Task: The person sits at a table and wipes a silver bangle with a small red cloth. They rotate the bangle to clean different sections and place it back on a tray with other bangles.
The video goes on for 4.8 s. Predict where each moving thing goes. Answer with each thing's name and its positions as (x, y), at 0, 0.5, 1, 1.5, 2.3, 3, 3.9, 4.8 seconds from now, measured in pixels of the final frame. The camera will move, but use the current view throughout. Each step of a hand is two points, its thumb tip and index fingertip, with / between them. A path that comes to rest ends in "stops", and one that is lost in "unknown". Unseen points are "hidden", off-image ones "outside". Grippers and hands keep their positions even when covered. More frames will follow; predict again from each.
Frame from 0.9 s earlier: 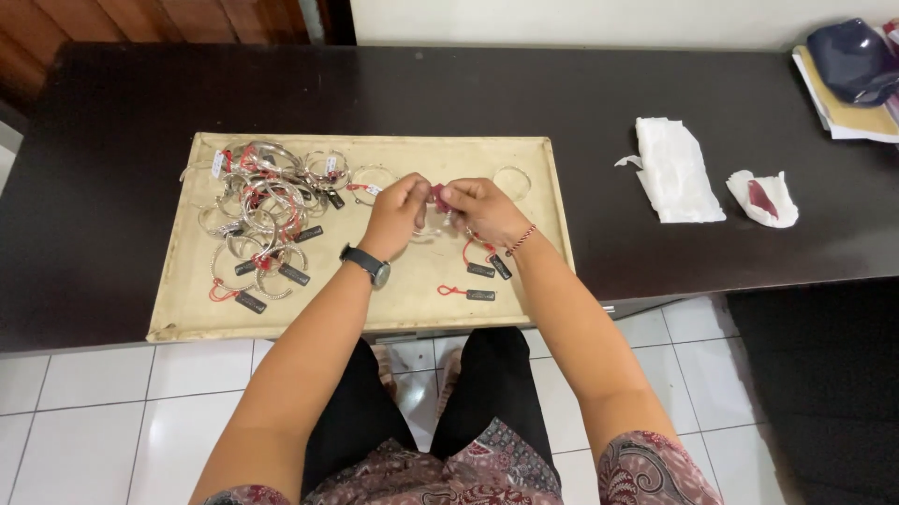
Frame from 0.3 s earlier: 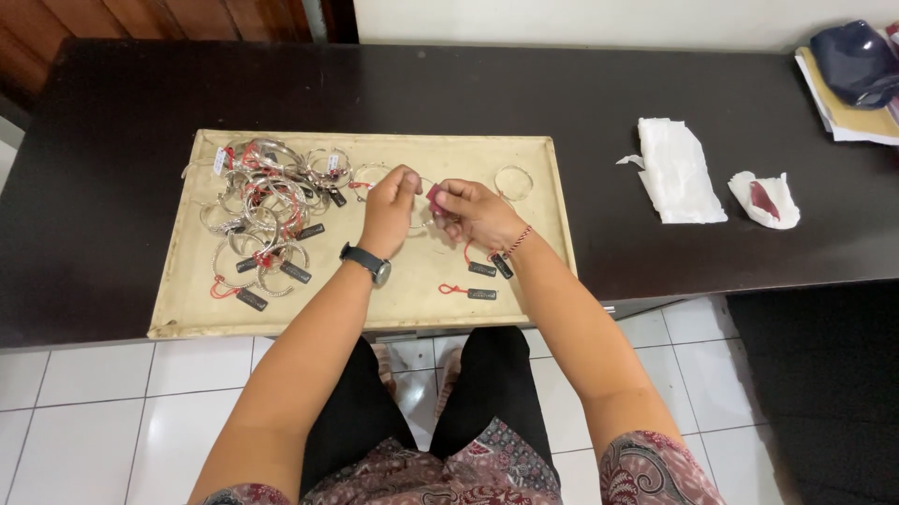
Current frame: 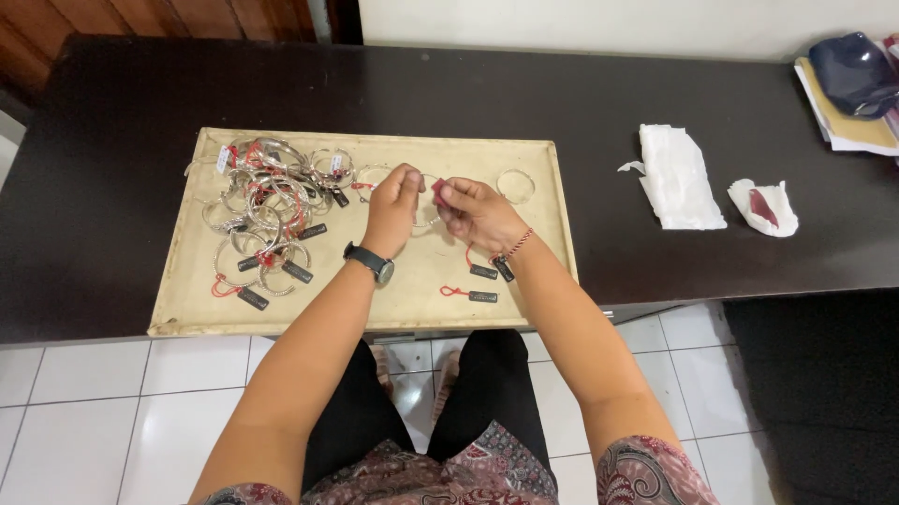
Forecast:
silver bangle: (423, 203) (423, 200) (405, 193) (429, 201) (421, 200) (421, 194) (430, 209) (438, 220)
small red polishing cloth: (441, 191) (443, 186) (470, 167) (444, 190) (440, 196) (463, 185) (444, 194) (446, 191)
left hand: (412, 172)/(422, 191) (411, 172)/(421, 189) (390, 169)/(407, 178) (428, 194)/(440, 173) (409, 175)/(430, 175) (403, 172)/(423, 173) (420, 185)/(432, 196) (427, 192)/(438, 206)
right hand: (441, 186)/(441, 197) (445, 187)/(445, 190) (472, 166)/(471, 170) (445, 189)/(443, 197) (440, 194)/(439, 203) (461, 180)/(461, 175) (447, 196)/(443, 197) (443, 195)/(444, 183)

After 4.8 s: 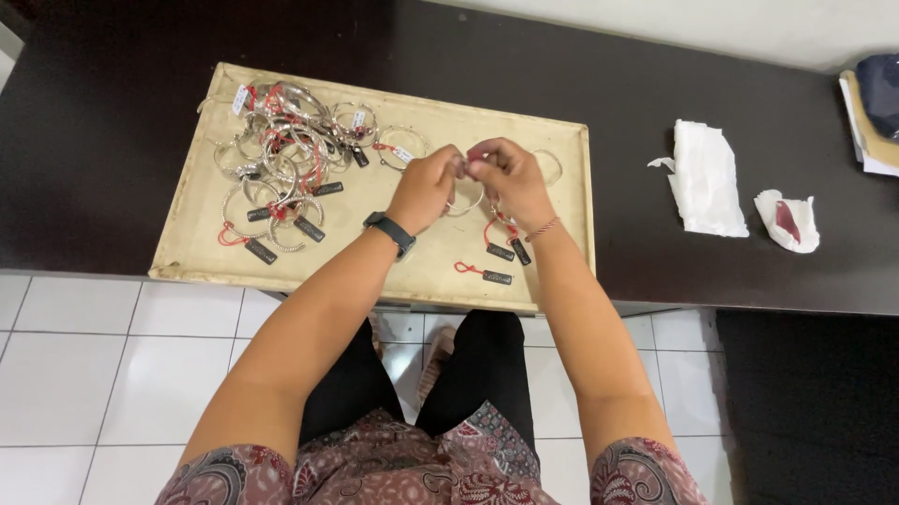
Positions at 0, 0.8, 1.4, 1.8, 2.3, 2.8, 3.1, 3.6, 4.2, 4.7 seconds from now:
silver bangle: (461, 191) (446, 164) (453, 184) (445, 179) (446, 177) (446, 164) (439, 168) (444, 172) (444, 176) (452, 178)
left hand: (454, 160)/(463, 176) (431, 138)/(447, 153) (462, 158)/(467, 155) (463, 157)/(463, 155) (463, 158)/(467, 157) (451, 148)/(457, 145) (444, 140)/(449, 137) (459, 146)/(456, 144) (443, 135)/(451, 152) (456, 148)/(454, 169)
right hand: (470, 165)/(472, 153) (468, 163)/(465, 165) (482, 147)/(473, 172) (493, 139)/(483, 148) (469, 167)/(471, 157) (477, 159)/(478, 153) (480, 165)/(481, 159) (471, 156)/(466, 157) (471, 153)/(462, 173) (466, 158)/(470, 174)

